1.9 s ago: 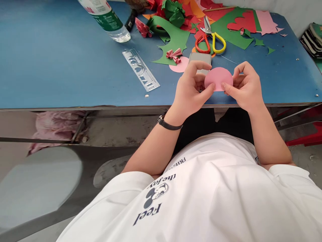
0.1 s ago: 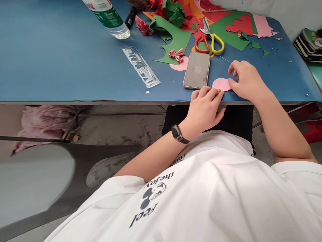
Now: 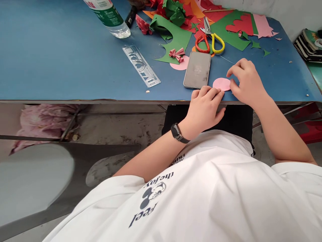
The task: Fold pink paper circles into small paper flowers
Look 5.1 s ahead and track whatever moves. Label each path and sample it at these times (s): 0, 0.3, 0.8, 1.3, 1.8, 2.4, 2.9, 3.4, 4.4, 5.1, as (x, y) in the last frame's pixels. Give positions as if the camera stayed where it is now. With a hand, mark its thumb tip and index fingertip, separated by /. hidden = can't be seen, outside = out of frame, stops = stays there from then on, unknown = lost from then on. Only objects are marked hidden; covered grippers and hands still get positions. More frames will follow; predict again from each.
left hand: (220, 108)/(226, 93) (215, 108)/(222, 97) (215, 109)/(222, 99) (214, 109)/(221, 97) (215, 109)/(222, 99) (217, 105)/(224, 91) stops
right hand: (231, 81)/(226, 81) (223, 100)/(216, 96) (235, 91)/(228, 92) (218, 102)/(214, 93) (231, 98)/(227, 92) (222, 97)/(220, 94) (238, 88)/(234, 84) (226, 82)/(232, 81) (228, 86)/(225, 86) (227, 91)/(224, 90)

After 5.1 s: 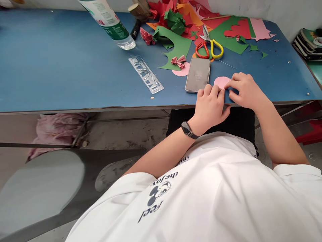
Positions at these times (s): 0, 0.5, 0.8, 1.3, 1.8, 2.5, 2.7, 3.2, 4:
pink paper circle: (222, 83) (223, 83) (225, 92) (223, 95) (224, 95) (222, 94) (220, 93) (218, 99) (216, 66)
left hand: (225, 108)/(225, 92) (225, 105)/(227, 90) (223, 103)/(229, 103) (223, 108)/(222, 102) (218, 106)/(220, 101) (213, 104)/(217, 101) (215, 104)/(217, 100) (214, 107)/(217, 106) (215, 60)/(207, 65)
right hand: (227, 94)/(224, 93) (229, 83)/(231, 84) (233, 81)/(231, 82) (223, 107)/(218, 99) (226, 104)/(219, 97) (225, 108)/(215, 97) (223, 108)/(213, 93) (222, 103)/(211, 103) (224, 103)/(222, 98)

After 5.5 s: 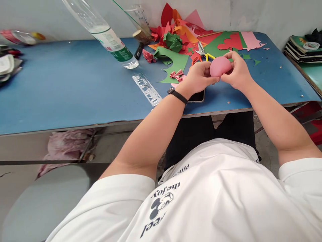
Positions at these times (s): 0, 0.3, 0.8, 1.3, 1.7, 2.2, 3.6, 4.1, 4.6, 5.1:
pink paper circle: (220, 67) (217, 63) (217, 68) (214, 65) (217, 62) (217, 59) (213, 64) (213, 71) (216, 70) (215, 53)
left hand: (223, 81)/(217, 72) (219, 77)/(215, 72) (221, 78)/(214, 75) (220, 76)/(213, 71) (221, 78)/(212, 73) (216, 67)/(212, 67) (215, 69)/(209, 68) (216, 67)/(211, 67) (218, 61)/(211, 59) (219, 56)/(206, 56)
right hand: (209, 74)/(217, 61) (226, 66)/(234, 53) (208, 75)/(219, 63) (216, 63)/(225, 64) (210, 69)/(223, 71) (209, 65)/(221, 62) (210, 68)/(222, 68) (212, 68)/(220, 67) (210, 67)/(223, 66) (198, 64)/(211, 51)

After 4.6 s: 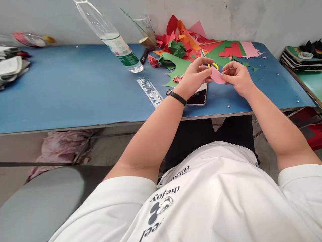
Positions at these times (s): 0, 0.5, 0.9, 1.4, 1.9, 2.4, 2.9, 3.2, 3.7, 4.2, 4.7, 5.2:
pink paper circle: (217, 76) (216, 61) (217, 63) (217, 67) (217, 68) (217, 70) (218, 72) (218, 71) (217, 72) (215, 73) stops
left hand: (219, 68)/(213, 66) (220, 63)/(208, 63) (217, 66)/(211, 66) (221, 66)/(209, 67) (221, 68)/(210, 67) (217, 70)/(209, 66) (218, 68)/(208, 65) (220, 65)/(209, 62) (215, 68)/(209, 65) (220, 68)/(205, 64) (219, 67)/(207, 63) (222, 63)/(208, 62)
right hand: (211, 74)/(224, 72) (200, 70)/(213, 59) (207, 61)/(219, 58) (206, 67)/(219, 61) (207, 68)/(217, 58) (212, 62)/(217, 61) (209, 55)/(218, 63) (208, 59)/(215, 64) (211, 65)/(214, 66) (205, 62)/(212, 66) (208, 64)/(213, 66) (212, 66)/(215, 66)

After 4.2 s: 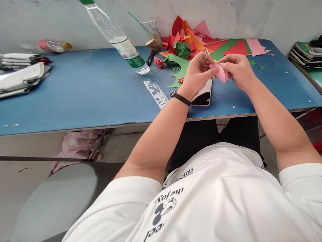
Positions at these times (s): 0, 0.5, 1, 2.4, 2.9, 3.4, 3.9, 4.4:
left hand: (225, 67)/(210, 63) (224, 66)/(212, 63) (227, 62)/(213, 62) (223, 69)/(212, 65) (222, 68)/(213, 67) (220, 67)/(213, 67) (219, 66)/(212, 67) (218, 69)/(213, 70)
right hand: (210, 61)/(217, 65) (213, 63)/(218, 65) (216, 65)/(220, 65) (214, 69)/(222, 58) (207, 65)/(220, 61) (207, 67)/(219, 64) (213, 68)/(217, 66) (208, 67)/(217, 68)

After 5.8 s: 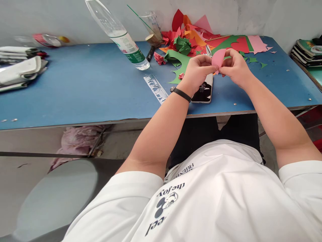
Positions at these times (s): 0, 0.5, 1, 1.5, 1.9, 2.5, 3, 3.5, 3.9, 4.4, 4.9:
pink paper circle: (218, 58) (216, 60) (213, 60) (213, 61) (213, 61) (212, 61) (211, 60) (208, 56) stops
left hand: (222, 68)/(212, 66) (220, 72)/(215, 70) (218, 71)/(217, 69) (222, 69)/(214, 70) (223, 69)/(215, 69) (222, 66)/(215, 69) (220, 66)/(213, 68) (219, 62)/(211, 67) stops
right hand: (208, 69)/(220, 59) (213, 66)/(225, 52) (213, 65)/(224, 54) (217, 70)/(220, 57) (219, 71)/(221, 59) (217, 70)/(220, 61) (220, 70)/(220, 68) (214, 68)/(221, 72) (217, 69)/(227, 63) (217, 70)/(228, 64) (218, 68)/(222, 64)

